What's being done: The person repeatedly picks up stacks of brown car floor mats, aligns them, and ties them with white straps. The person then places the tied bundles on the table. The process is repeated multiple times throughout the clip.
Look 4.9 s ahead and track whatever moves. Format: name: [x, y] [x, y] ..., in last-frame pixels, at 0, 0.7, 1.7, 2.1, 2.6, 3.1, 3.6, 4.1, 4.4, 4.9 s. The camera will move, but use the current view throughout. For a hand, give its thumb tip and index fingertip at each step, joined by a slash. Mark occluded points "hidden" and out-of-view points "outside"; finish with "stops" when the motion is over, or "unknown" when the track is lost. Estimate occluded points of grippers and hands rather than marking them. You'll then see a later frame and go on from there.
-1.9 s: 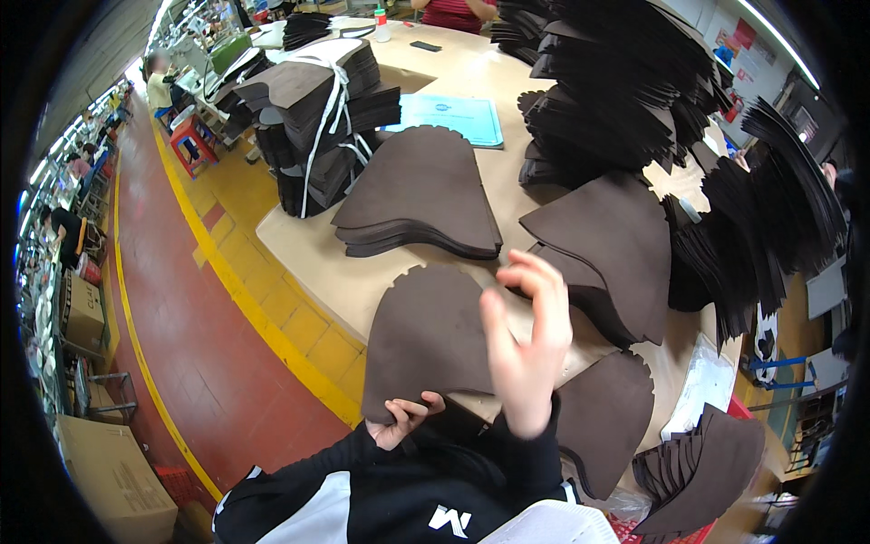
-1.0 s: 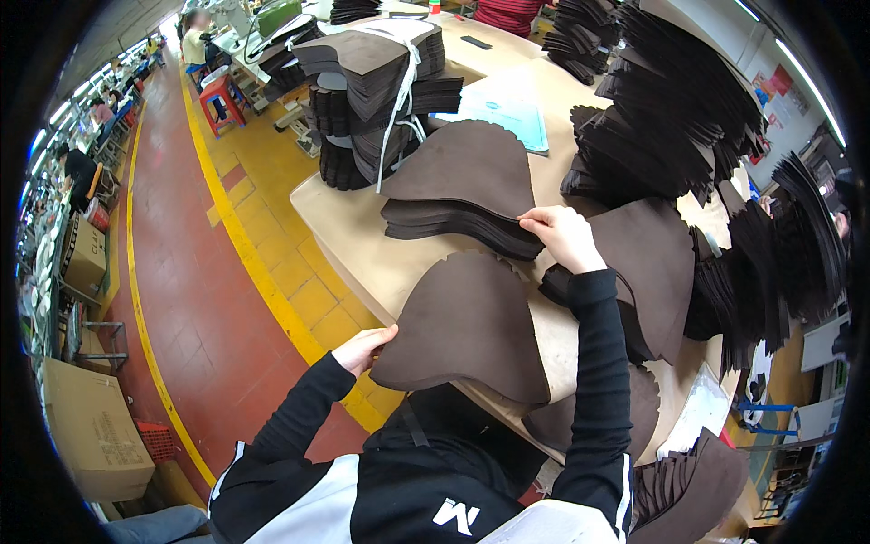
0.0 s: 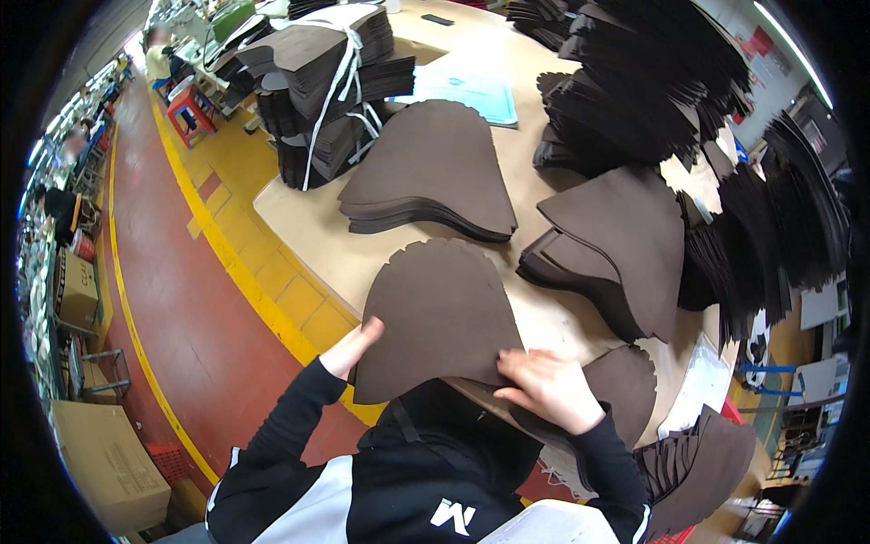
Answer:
stack of brown cut pieces with grey patch: [438, 320] [474, 341] [546, 298] [616, 404] [598, 405] [564, 430] [568, 407] [560, 385] [556, 388] [552, 396]
stack of brown cut pieces: [618, 388] [618, 388] [618, 388] hidden hidden hidden [630, 347] [581, 349] [580, 349] hidden
left hand: [373, 316]/[392, 316] [411, 334]/[397, 276] [465, 327]/[496, 292] [481, 499]/[519, 487] [567, 400]/[562, 370] [584, 407]/[563, 401] [549, 409]/[565, 355] [522, 384]/[538, 285] [511, 354]/[531, 302] [499, 384]/[494, 360]
right hand: [502, 396]/[504, 365] [522, 355]/[575, 277] [605, 377]/[564, 337] [642, 451]/[655, 415] [600, 461]/[634, 449] [615, 423]/[630, 393] [595, 400]/[644, 364] [575, 402]/[626, 367] [584, 405]/[625, 381] [570, 437]/[578, 418]

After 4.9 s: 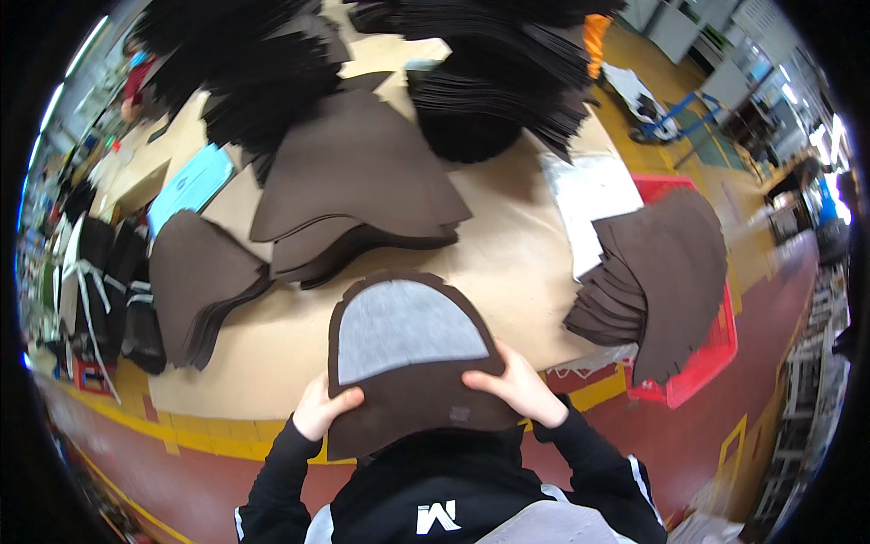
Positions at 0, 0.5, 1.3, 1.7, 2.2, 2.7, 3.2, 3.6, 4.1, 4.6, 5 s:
stack of brown cut pieces with grey patch: [412, 360] [408, 344] [408, 344] [408, 344] [408, 344] [409, 337] [425, 420] [425, 428] [428, 395] [395, 356] [395, 356]
white strap: hidden hidden [552, 423] [549, 392] [401, 358] [414, 342] [431, 436] [434, 453] [304, 385] [326, 347] [300, 358]
left hand: [360, 392]/[356, 368] [270, 331]/[264, 303] [331, 382]/[322, 345] [503, 478]/[520, 405] [293, 387]/[302, 390] [330, 351]/[334, 352] [342, 425]/[349, 416] [355, 432]/[363, 418] [299, 362]/[308, 344] [312, 349]/[317, 339] [287, 345]/[286, 316]
right hand: [465, 377]/[475, 343] [582, 368]/[572, 361] [516, 464]/[516, 466] [494, 463]/[495, 450] [516, 330]/[514, 322] [500, 338]/[499, 344] [508, 420]/[498, 412] [498, 428]/[479, 417] [519, 341]/[510, 329] [513, 288]/[525, 288] [472, 291]/[498, 327]

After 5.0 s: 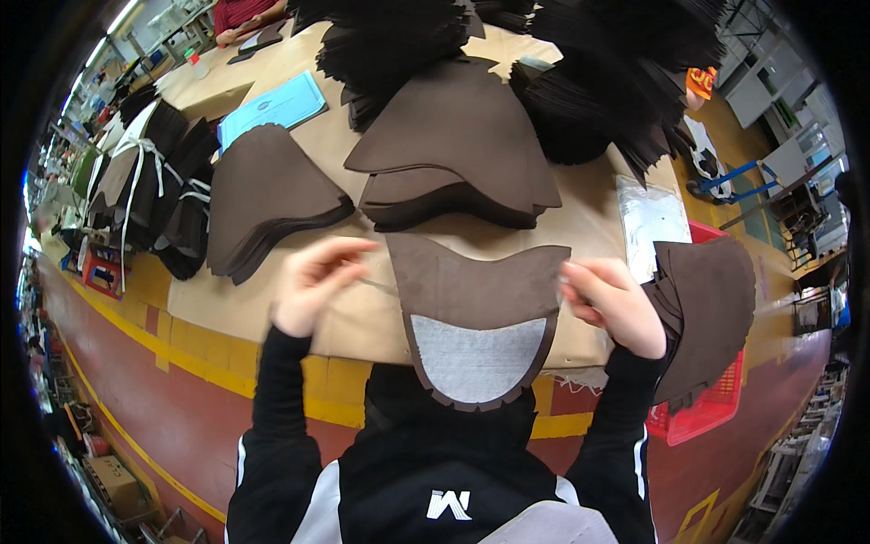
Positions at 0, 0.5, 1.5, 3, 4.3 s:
white strap: [378, 286] [439, 297] [411, 317] [393, 279] [395, 303]
left hand: [361, 272]/[371, 243] [411, 286]/[431, 291] [388, 302]/[402, 294] [388, 301]/[398, 299] [378, 281]/[387, 288]
right hand: [564, 267]/[575, 306] [428, 323]/[438, 316] [399, 323]/[386, 317] [413, 317]/[409, 299] [432, 373]/[419, 352]

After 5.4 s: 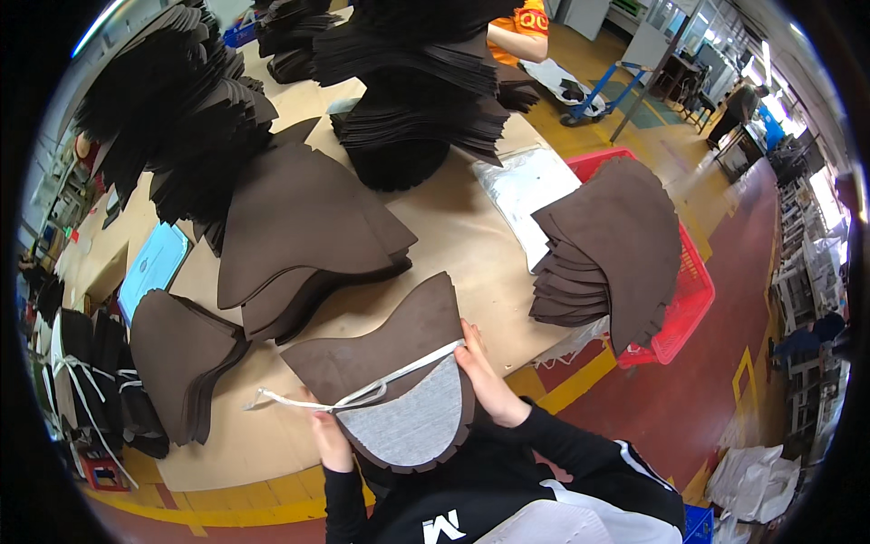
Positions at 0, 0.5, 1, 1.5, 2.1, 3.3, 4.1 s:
stack of brown cut pieces with grey patch: [391, 381] [391, 341] [376, 350] [327, 279] [48, 365] stops
white strap: [374, 388] [308, 388] [316, 431] [302, 299] [46, 340] [59, 352] [59, 352]
left hand: [306, 410]/[301, 391] [334, 425]/[323, 373] [318, 455]/[207, 430] [383, 388]/[290, 356] unknown
right hand: [458, 349]/[466, 319] [442, 340]/[455, 278] [408, 327]/[401, 266] [369, 320]/[346, 259] [161, 444]/[81, 311] [542, 387]/[528, 377] [375, 266]/[363, 190]

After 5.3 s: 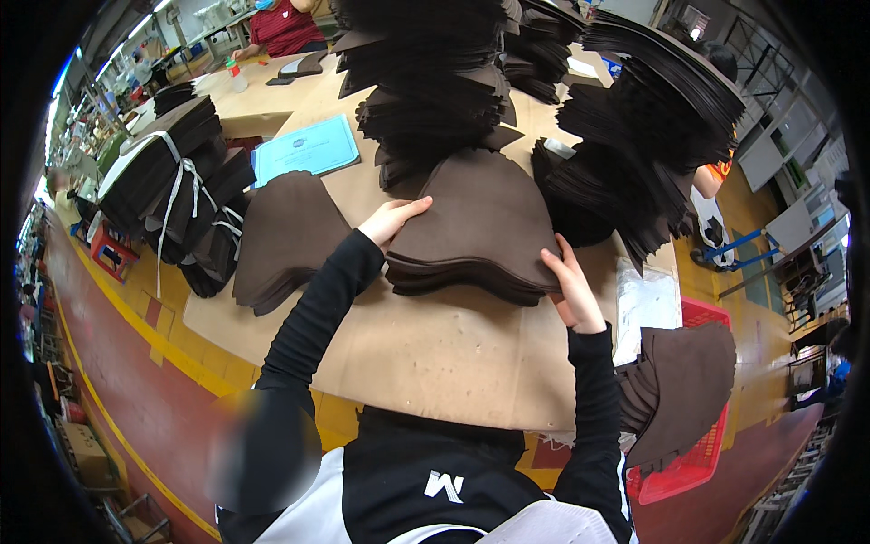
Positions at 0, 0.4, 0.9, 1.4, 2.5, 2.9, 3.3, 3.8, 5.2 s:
stack of brown cut pieces: [476, 218] [477, 220] [479, 342] [467, 333] [509, 355] [446, 309] [494, 327] [487, 325] [495, 329]
left hand: [428, 197]/[429, 212] [444, 224]/[435, 203] [414, 339]/[420, 275] [415, 343]/[409, 301] [430, 440]/[467, 342] [445, 401]/[447, 366] [473, 421]/[458, 355] stops
right hand: [545, 251]/[551, 236] [534, 267]/[552, 233] [517, 352]/[541, 316] [489, 369]/[521, 330] [522, 337]/[530, 307] [505, 305]/[539, 273] [534, 367]/[544, 329] [533, 359]/[559, 340] [500, 358]/[523, 336]

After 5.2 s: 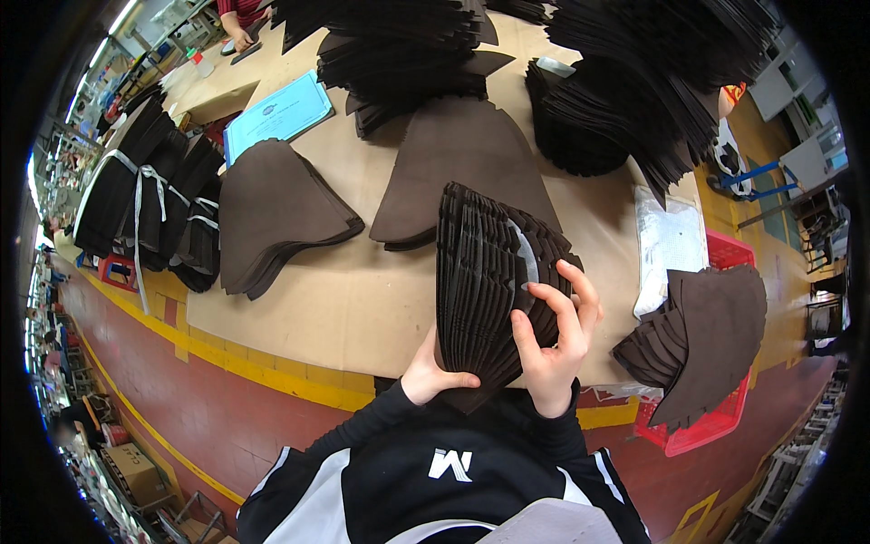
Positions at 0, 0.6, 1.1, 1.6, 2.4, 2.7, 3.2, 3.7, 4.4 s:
stack of brown cut pieces: [496, 286] [498, 285] [502, 286] [508, 288] [511, 288] [509, 287] [468, 270] [532, 284] [518, 341]
left hand: [480, 384]/[461, 314] [479, 385]/[457, 311] [478, 393]/[460, 307] [463, 386]/[460, 311] [466, 382]/[455, 309] [474, 382]/[454, 304] [432, 370]/[462, 333] [422, 382]/[449, 274] [469, 317]/[466, 295]
right hand: [506, 318]/[530, 292] [515, 314]/[522, 294] [521, 306]/[523, 286] [508, 305]/[521, 288] [488, 310]/[507, 292] [505, 310]/[488, 280] [567, 327]/[601, 251] [582, 337]/[621, 282] [594, 339]/[613, 308]

